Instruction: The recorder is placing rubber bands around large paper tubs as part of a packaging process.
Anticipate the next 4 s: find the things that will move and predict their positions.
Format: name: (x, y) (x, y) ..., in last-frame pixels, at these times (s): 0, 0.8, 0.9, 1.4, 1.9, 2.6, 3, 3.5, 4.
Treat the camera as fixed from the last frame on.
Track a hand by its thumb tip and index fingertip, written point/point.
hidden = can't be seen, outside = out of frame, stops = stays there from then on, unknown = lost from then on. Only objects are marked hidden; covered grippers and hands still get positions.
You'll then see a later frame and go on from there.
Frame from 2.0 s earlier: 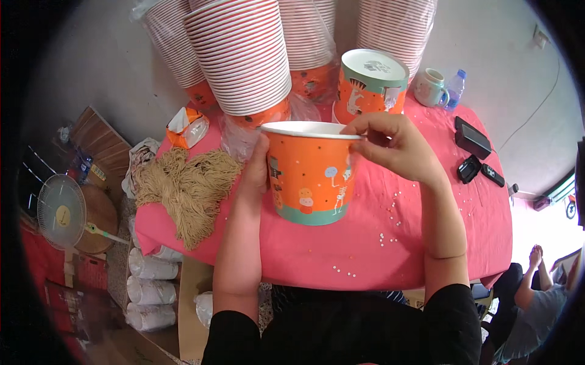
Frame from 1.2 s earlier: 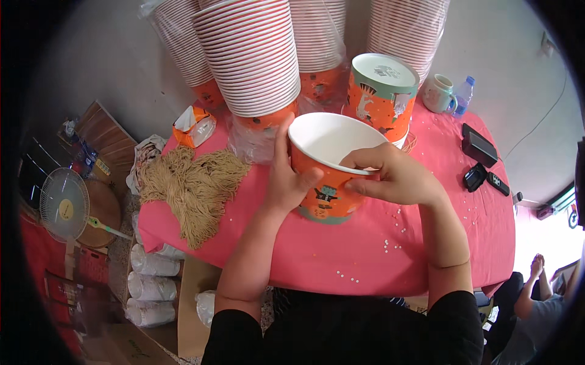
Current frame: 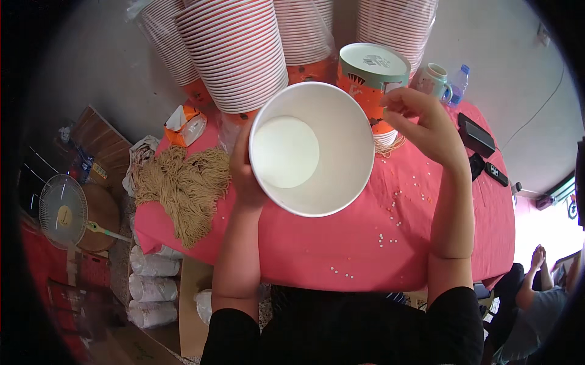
orange printed paper tub with white interior: (309, 151) (295, 176) (293, 164) (311, 146) (340, 201) (331, 184) (350, 188) (343, 180) (308, 144)
left hand: (250, 157)/(264, 117) (232, 149)/(248, 123) (232, 146)/(249, 122) (243, 157)/(252, 120) (268, 152)/(311, 148) (287, 158)/(297, 146) (280, 182)/(306, 135) (313, 200)/(315, 138) (315, 167)/(270, 116)
right hand: (389, 114)/(385, 106) (370, 203)/(375, 171) (371, 167)/(371, 148) (366, 120)/(357, 114) (351, 134)/(349, 137) (370, 108)/(365, 117) (362, 133)/(356, 131) (358, 117)/(351, 104) (343, 159)/(329, 148)

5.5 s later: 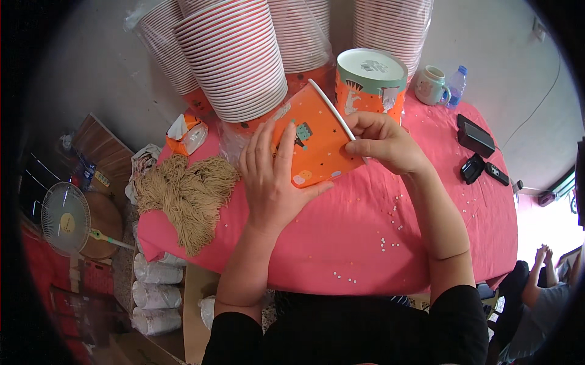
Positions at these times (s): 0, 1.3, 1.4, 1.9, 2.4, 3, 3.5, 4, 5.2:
orange printed paper tub with white interior: (315, 139) (326, 157) (326, 157) (330, 158) (326, 156) (326, 155) (335, 145) (361, 193) (351, 192)
left hand: (325, 182)/(293, 124) (291, 158)/(283, 127) (291, 159)/(283, 128) unknown
right hand: (348, 146)/(334, 131) (360, 160)/(347, 148) (361, 161)/(349, 147) (361, 161)/(351, 150) (354, 160)/(351, 150) (349, 169)/(343, 157) (341, 211)/(344, 196) (330, 246)/(338, 232) (356, 259)/(346, 234)

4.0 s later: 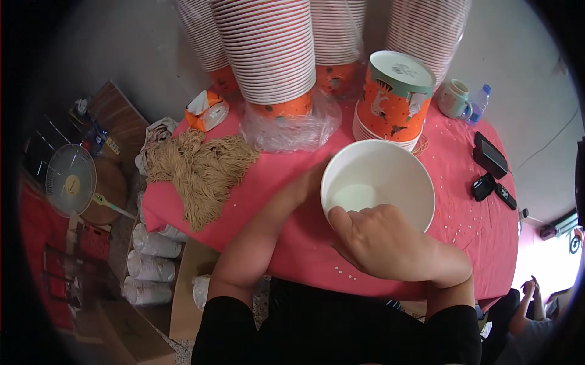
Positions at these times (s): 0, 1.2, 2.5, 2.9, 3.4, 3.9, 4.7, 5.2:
single strand of tan twine: hidden hidden hidden (334, 219) (357, 189) (371, 188) (332, 205) (365, 188)
left hand: (336, 168)/(344, 156) (254, 157)/(250, 153) (327, 222)/(320, 224) (328, 222)/(322, 222) (298, 211)/(294, 204) (260, 237)/(271, 226) (309, 208)/(314, 201) (341, 187)/(344, 179)
right hand: (339, 238)/(349, 225) (363, 254)/(358, 228) (354, 220)/(345, 211) (344, 214)/(342, 212) (431, 166)/(432, 159) (499, 126)/(499, 127) (388, 195)/(386, 188) (393, 187)/(393, 183)

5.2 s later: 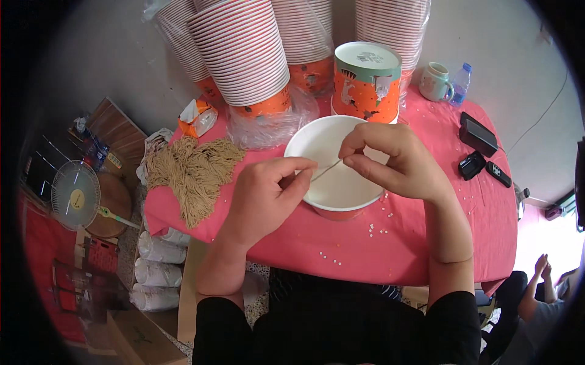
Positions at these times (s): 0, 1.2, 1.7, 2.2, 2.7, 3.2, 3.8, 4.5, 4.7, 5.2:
single strand of tan twine: (327, 170) (318, 171) (334, 200) (329, 212) (328, 215) (336, 215) (307, 199) (311, 193) (312, 188) (324, 194)
left hand: (308, 172)/(311, 164) (299, 181)/(302, 178) (309, 187)/(309, 182) (310, 193)/(308, 188) (309, 195)/(307, 191) (311, 199)/(309, 194) (292, 194)/(300, 190) (301, 194)/(305, 185) (302, 191)/(303, 181) (305, 189)/(301, 184)
right hand: (351, 165)/(350, 161) (336, 172)/(337, 164) (321, 183)/(324, 175) (316, 190)/(322, 180) (321, 192)/(327, 191) (317, 194)/(332, 203) (315, 201)/(313, 193) (319, 194)/(320, 186) (323, 191)/(324, 185) (330, 184)/(330, 179)

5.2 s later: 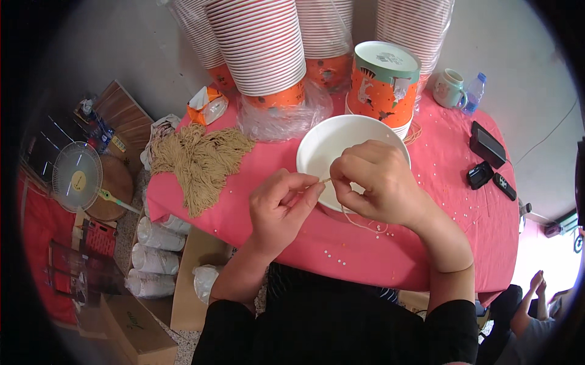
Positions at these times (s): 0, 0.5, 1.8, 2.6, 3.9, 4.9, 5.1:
single strand of tan twine: (336, 192) (336, 179) (345, 186) (344, 199) (349, 167) (359, 142) (359, 128)
left hand: (317, 185)/(314, 179) (319, 183)/(316, 174) (321, 192)/(326, 185) (325, 192)/(322, 186) (313, 199)/(313, 193) (319, 194)/(316, 182) (299, 146)/(300, 140)
right hand: (344, 181)/(344, 176) (349, 178)/(353, 168) (349, 188)/(348, 177) (342, 186)/(347, 177) (380, 165)/(378, 149) (381, 142)/(389, 138) (393, 132)/(398, 133)

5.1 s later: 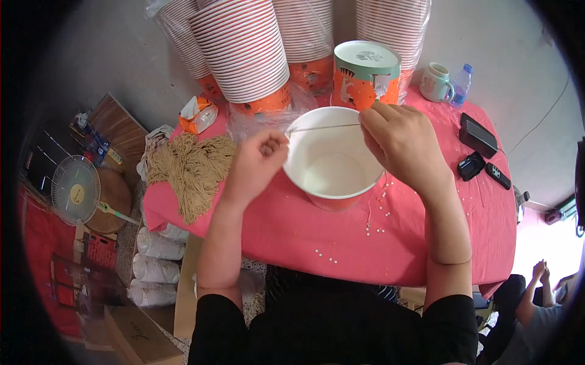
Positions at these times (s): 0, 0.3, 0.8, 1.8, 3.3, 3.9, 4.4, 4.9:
orange printed paper tub with white interior: (333, 158) (301, 158) (306, 155) (306, 155) (308, 156) (325, 143) (327, 143) (328, 147)
single strand of tan twine: (338, 127) (338, 117) (337, 135) (338, 148) (333, 140) (382, 119) (387, 119) (380, 113)
left hand: (285, 148)/(285, 143) (275, 108)/(273, 104) (347, 166)/(344, 160) (274, 220)/(276, 208) (295, 197)/(296, 184) (292, 211)/(304, 204) (294, 213)/(309, 205) (300, 206)/(306, 195)
right hand: (373, 128)/(377, 129) (365, 122)/(371, 120) (340, 130)/(343, 132) (370, 111)/(375, 105) (336, 165)/(331, 162) (338, 200)/(341, 193) (341, 205)/(346, 200) (330, 214)/(331, 206)

